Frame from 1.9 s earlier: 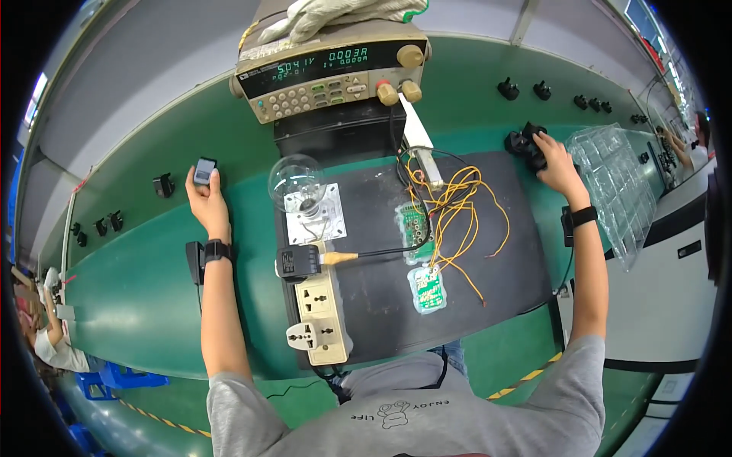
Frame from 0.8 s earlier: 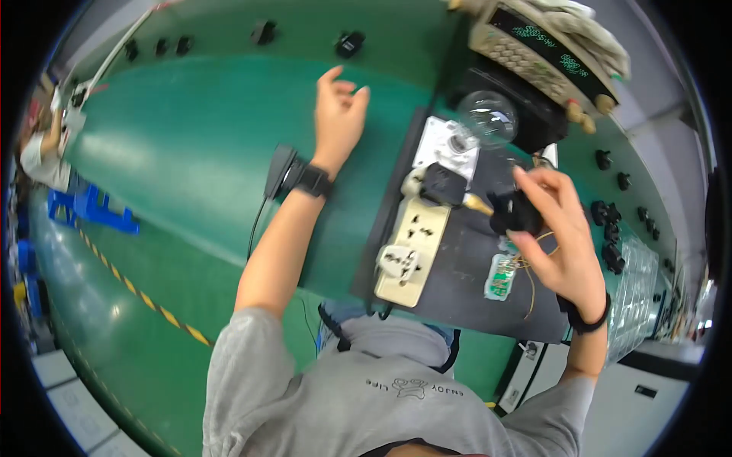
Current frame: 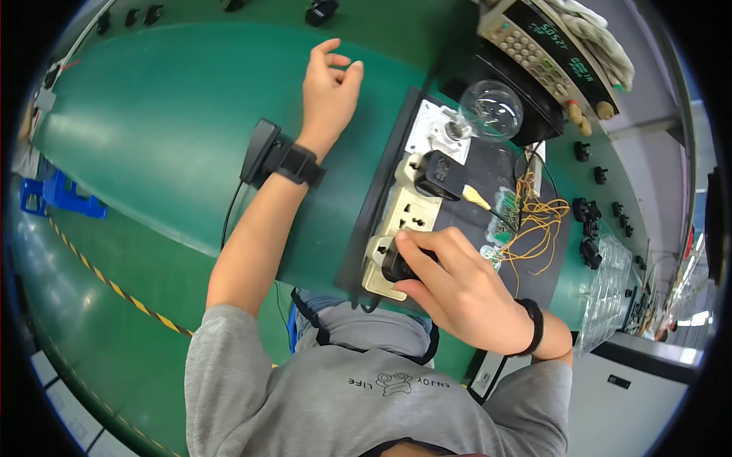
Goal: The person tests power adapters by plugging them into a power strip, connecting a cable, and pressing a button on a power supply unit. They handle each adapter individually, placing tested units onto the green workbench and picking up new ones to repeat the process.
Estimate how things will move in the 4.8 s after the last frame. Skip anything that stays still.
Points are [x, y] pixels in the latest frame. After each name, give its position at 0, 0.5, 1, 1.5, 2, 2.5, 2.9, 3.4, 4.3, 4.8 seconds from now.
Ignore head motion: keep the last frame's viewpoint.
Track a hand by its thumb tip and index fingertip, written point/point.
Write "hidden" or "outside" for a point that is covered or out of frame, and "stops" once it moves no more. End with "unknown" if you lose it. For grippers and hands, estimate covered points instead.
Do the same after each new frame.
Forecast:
black power adapter: [441, 175] [439, 182] [405, 81] [361, 65] [337, 16] outside stops
black power adapter: [406, 260] [413, 264] [413, 264] [413, 264] [413, 264] [413, 264] [413, 264] [413, 264] [420, 270] [469, 287]
black power adapter: [581, 151] [581, 151] [581, 151] [581, 151] [581, 151] [558, 129] [582, 164] [457, 180] [439, 177] [439, 177]
black test cable with yellow USB plug: [476, 198] [462, 195] [449, 270] [437, 277] [449, 278] [449, 278] [449, 278] [449, 278] [457, 271] [472, 200]
left hand: [361, 67]/[339, 46] [432, 211]/[447, 167] [427, 127]/[421, 65] [385, 78]/[363, 58] [364, 21]/[334, 8] [359, 19]/outside [345, 17]/[307, 2] [360, 82]/[347, 65] [395, 287]/[418, 244] [386, 310]/[402, 217]
right hand: [409, 291]/[405, 240] [465, 209]/[469, 194] [466, 281]/[464, 262] [449, 289]/[446, 271] [470, 282]/[482, 249] [547, 128]/[568, 127] [578, 174]/[590, 155] [470, 205]/[472, 160] [462, 280]/[467, 260] [473, 216]/[476, 197]

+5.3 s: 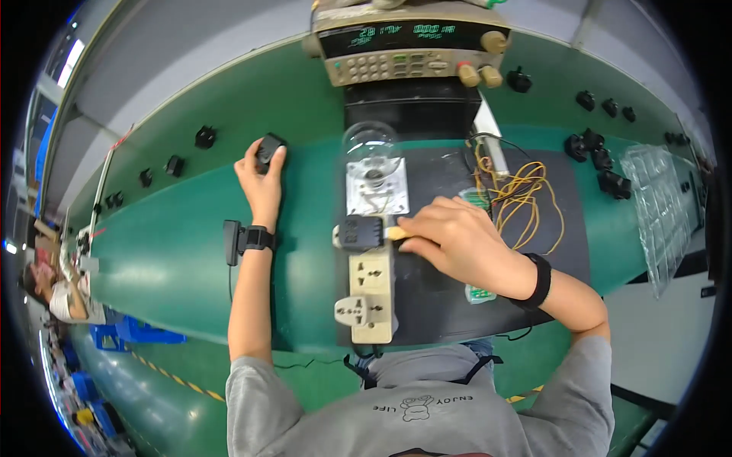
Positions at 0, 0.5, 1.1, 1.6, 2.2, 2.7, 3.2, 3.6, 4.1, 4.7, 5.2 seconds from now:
black power adapter: [270, 151] [252, 105] stops
black power adapter: [363, 232] [363, 232] [363, 232] [363, 232] [364, 232] [320, 173] [270, 153] [255, 113] stops
black power adapter: [519, 80] [510, 79] [487, 176] [351, 320] [362, 314] stops
black power adapter: [586, 101] [586, 101] [586, 101] [586, 101] [586, 101] [586, 101] [586, 101] [586, 101] [541, 93] [359, 289] [344, 237]
black test cable with yellow USB plug: [396, 233] [400, 236] [400, 236] [400, 236] [407, 234] [412, 313] [404, 312] stops
left hand: [279, 153]/[260, 143] [275, 132]/[239, 126] [271, 149]/[242, 148] [288, 159]/[268, 151] [366, 257]/[360, 218] [325, 200]/[305, 172] [283, 156]/[261, 149] [278, 122]/[249, 116] [261, 134]/[237, 133] [284, 166]/[260, 160] [281, 165]/[266, 156]
right hand: [416, 238]/[415, 218] [503, 91]/[521, 70] [501, 192]/[501, 141] [393, 335]/[355, 302] [422, 250]/[421, 230] [429, 320]/[422, 300] [441, 287]/[437, 252] [552, 106]/[557, 80] [533, 106]/[544, 79] [408, 284]/[372, 248] [369, 249]/[341, 221]

